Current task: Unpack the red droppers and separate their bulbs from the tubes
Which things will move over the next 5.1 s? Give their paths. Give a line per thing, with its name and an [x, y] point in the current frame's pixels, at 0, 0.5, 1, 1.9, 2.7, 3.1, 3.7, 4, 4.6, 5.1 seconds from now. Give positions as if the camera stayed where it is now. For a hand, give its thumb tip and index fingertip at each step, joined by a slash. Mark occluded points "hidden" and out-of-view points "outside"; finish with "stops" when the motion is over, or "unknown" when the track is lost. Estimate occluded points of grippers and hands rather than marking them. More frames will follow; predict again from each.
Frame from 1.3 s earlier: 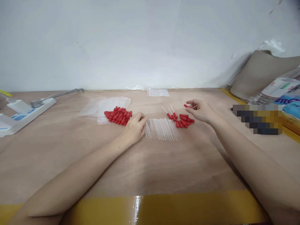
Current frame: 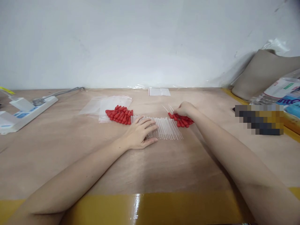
red rubber bulb: [177, 115] [170, 120] [161, 127] [161, 127] [187, 102] [190, 106] [187, 115] [187, 115] hidden hidden
clear dropper tube: [172, 109] [160, 118] [155, 126] [155, 127] [149, 114] [151, 121] [156, 129] hidden hidden hidden
dropper with red bulb: [172, 114] [172, 114] [172, 114] [172, 114] [172, 114] [172, 114] [172, 114] [172, 114] [173, 114] [162, 118]
left hand: [157, 140]/[159, 127] [151, 124]/[155, 116] [155, 126]/[156, 126] [154, 125]/[156, 126] [144, 118]/[150, 115] [149, 125]/[153, 124] [162, 137]/[158, 129] [158, 137]/[157, 127] [157, 139]/[158, 127] [153, 125]/[156, 115]
right hand: [174, 116]/[176, 120] [166, 120]/[168, 121] [160, 128]/[164, 130] [160, 129]/[161, 132] [183, 105]/[187, 100] [190, 107]/[194, 107] [187, 111]/[189, 114] [187, 109]/[188, 110] [169, 116]/[174, 117] [166, 119]/[168, 121]

